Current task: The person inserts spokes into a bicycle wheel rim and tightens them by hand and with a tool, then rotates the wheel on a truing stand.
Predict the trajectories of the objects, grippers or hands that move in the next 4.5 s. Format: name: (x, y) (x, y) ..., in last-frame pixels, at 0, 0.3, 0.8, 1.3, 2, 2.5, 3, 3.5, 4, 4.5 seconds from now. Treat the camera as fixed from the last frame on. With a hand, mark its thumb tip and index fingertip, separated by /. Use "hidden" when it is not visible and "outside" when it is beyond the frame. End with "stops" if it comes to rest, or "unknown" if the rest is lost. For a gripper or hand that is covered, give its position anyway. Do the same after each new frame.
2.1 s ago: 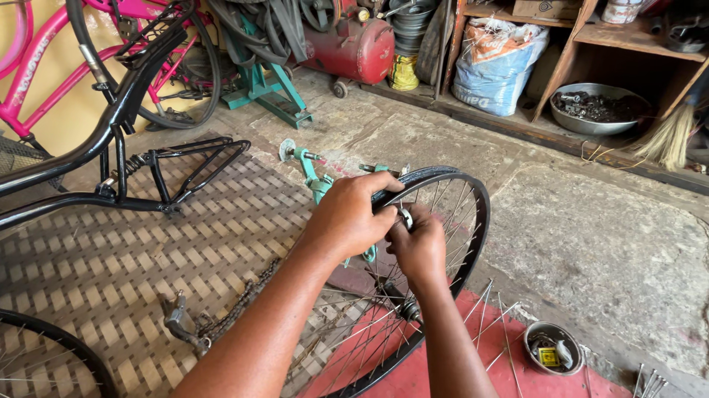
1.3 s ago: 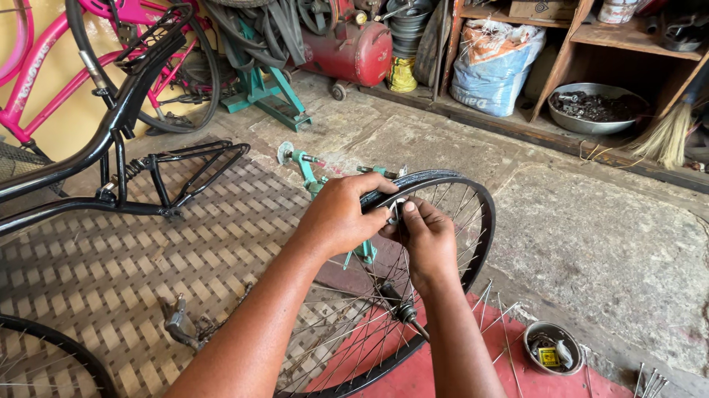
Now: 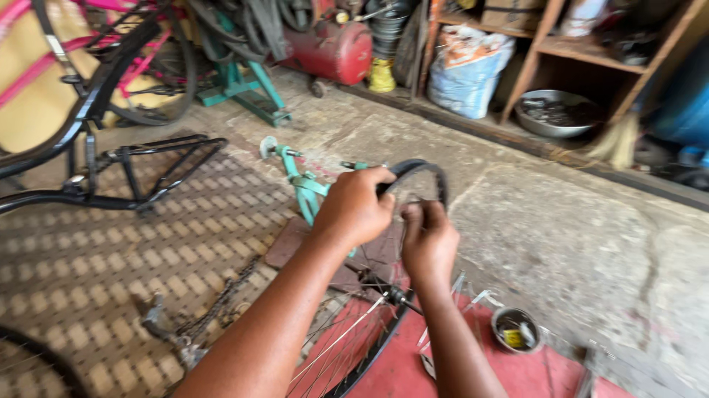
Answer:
black spoked bicycle wheel: (379, 293) (369, 312) (416, 274) (531, 201) (604, 203) (649, 18) (343, 215) (348, 219) (359, 224) (351, 234)
round metal spoke key: (414, 205) (452, 199) (466, 180) (610, 110) outside hidden (417, 165) (387, 179) (400, 162) (400, 147)
green truing stand with maroon base: (316, 221) (316, 221) (330, 228) (345, 249) (367, 282) (348, 275) stops
left hand: (393, 195)/(392, 178) (409, 186)/(407, 174) (334, 199)/(326, 166) (349, 216)/(350, 218) (384, 368)/(386, 353) (407, 357)/(395, 307) (295, 230)/(286, 211) (285, 207)/(286, 196) (296, 202)/(285, 199) (290, 202)/(270, 199)
right hand: (412, 205)/(415, 208) (426, 191)/(425, 201) (430, 194)/(448, 189) (558, 141)/(586, 120) outside unknown

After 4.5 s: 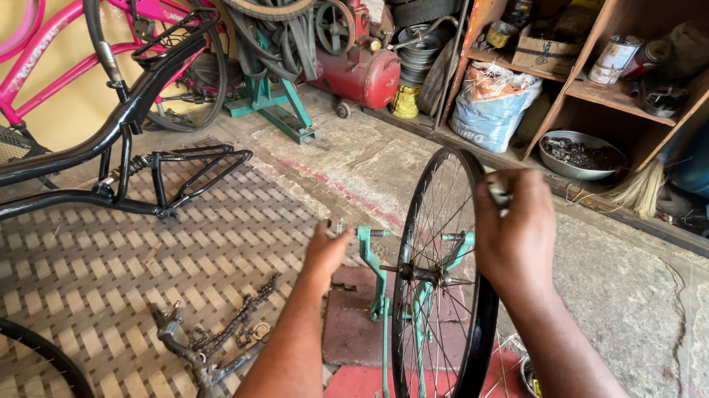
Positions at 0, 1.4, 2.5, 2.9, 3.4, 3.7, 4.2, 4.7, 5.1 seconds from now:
round metal spoke key: (498, 195) hidden outside outside hidden outside outside outside outside
right hand: (479, 189)/(498, 188) outside outside outside unknown

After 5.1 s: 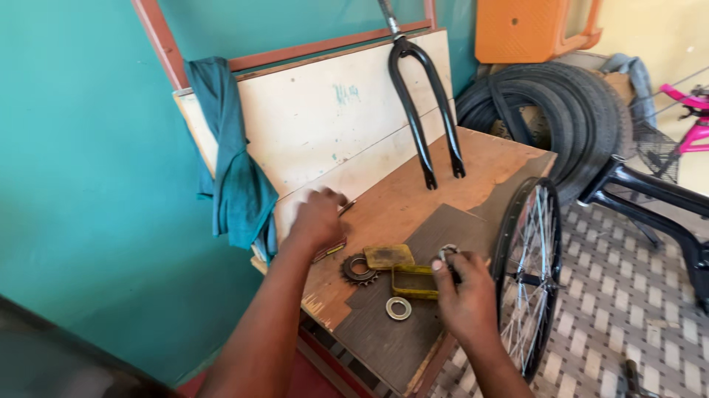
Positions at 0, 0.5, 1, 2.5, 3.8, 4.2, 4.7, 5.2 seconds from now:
round metal spoke key: (448, 254) (468, 253) (466, 255) (461, 261) (465, 258) (463, 258) (458, 256) (471, 259)
bunch of small metal pins: (361, 212) (313, 238) (313, 238) (313, 238) (313, 238) hidden hidden hidden
yellow tin lid: (389, 256) (402, 242) (408, 276) (412, 247) (412, 247) (412, 247) (412, 247) (420, 249)
toothed freewheel sprocket: (359, 269) (359, 269) (359, 269) (359, 269) (314, 203) (304, 221) (311, 221) (308, 227)
left hand: (347, 232)/(347, 210) (388, 262)/(387, 231) (395, 296)/(398, 258) (337, 225)/(331, 222) (318, 196)/(292, 184) (286, 184)/(295, 198) (316, 192)/(286, 193) (407, 257)/(421, 227)
right hand: (436, 262)/(445, 255) (455, 261)/(463, 258) (453, 259)/(461, 257) (449, 266)/(458, 262) (453, 262)/(460, 262) (450, 263)/(458, 259) (448, 261)/(456, 259) (458, 265)/(467, 262)

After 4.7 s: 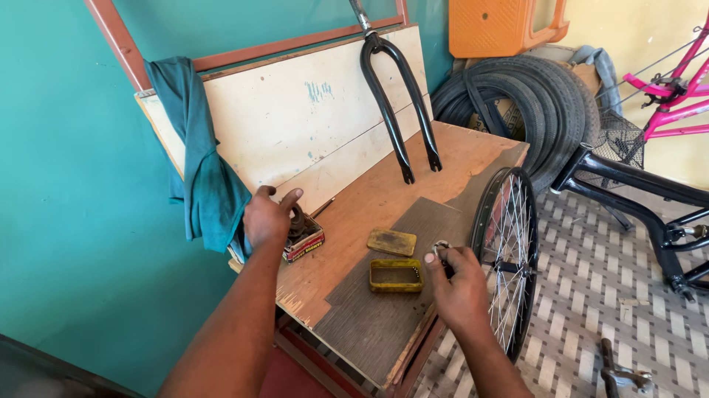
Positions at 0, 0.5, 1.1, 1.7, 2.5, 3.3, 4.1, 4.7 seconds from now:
round metal spoke key: (440, 250) (452, 253) (477, 249) (472, 251) (469, 249) (550, 268) (649, 340) outside
small printed cardboard box: (304, 242) (304, 242) (304, 242) (304, 242) (311, 244) (516, 323) outside hidden
yellow tin lid: (391, 241) (403, 245) (405, 267) (398, 263) (302, 215) (458, 248) outside hidden
yellow rectangular tin: (395, 275) (395, 275) (403, 283) (399, 275) (304, 225) (466, 267) outside hidden
black bicycle wheel with silver spokes: (506, 265) (506, 265) (506, 265) (506, 265) (506, 265) (506, 265) (506, 265) (523, 280)
left hand: (300, 193)/(269, 194) (391, 253)/(405, 223) (394, 281)/(400, 250) (389, 287)/(385, 253) (312, 261)/(289, 206) (454, 299)/(433, 219) outside/(439, 385) (482, 371)/(451, 350)
right hand: (429, 255)/(438, 253) (439, 259)/(448, 255) (462, 255)/(472, 258) (459, 258)/(467, 256) (454, 255)/(464, 257) (532, 275)/(541, 277) (635, 350)/(641, 354) outside

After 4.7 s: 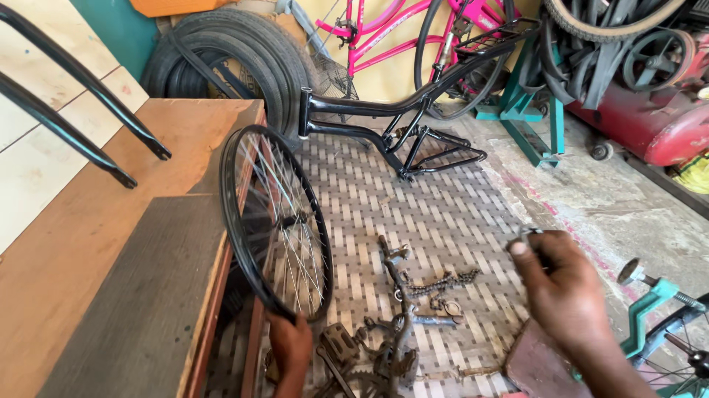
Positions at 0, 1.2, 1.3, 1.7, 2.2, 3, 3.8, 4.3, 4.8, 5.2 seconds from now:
round metal spoke key: (527, 238) outside outside outside hidden hidden hidden hidden hidden hidden
black bicycle wheel with silver spokes: (279, 223) (462, 219) stops
left hand: (303, 314)/(273, 313) (668, 278)/(639, 244) (665, 277)/(637, 238) (609, 260)/(592, 263) (632, 273)/(606, 257) (633, 260)/(615, 262) (633, 271)/(617, 260) (618, 270)/(600, 254) (634, 263)/(607, 282) (630, 268)/(611, 269)
right hand: (517, 251)/(525, 256) outside outside outside outside outside outside outside outside outside

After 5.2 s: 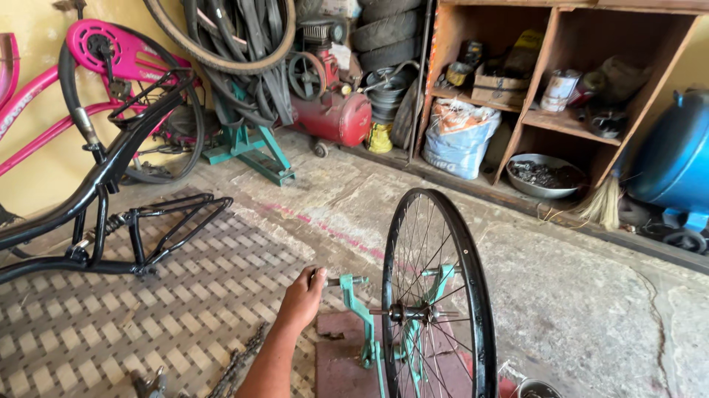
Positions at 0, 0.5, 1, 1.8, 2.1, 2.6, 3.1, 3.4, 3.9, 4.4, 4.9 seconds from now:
left hand: (323, 270)/(320, 272) (321, 267)/(318, 264) (325, 279)/(320, 278) (322, 263)/(311, 298) (320, 256)/(314, 288) (319, 279)/(313, 263) (322, 285)/(312, 257) (306, 262)/(305, 267) (316, 278)/(306, 264) (309, 258)/(309, 279) (315, 274)/(309, 263)
right hand: (633, 148)/(617, 161) (622, 176)/(610, 184) (604, 166)/(596, 171) (480, 256)/(481, 238) (470, 263)/(461, 262) (473, 281)/(470, 257) (483, 262)/(483, 253) (477, 264)/(473, 250) (483, 259)/(478, 263) (484, 270)/(477, 253) (472, 264)/(472, 265)

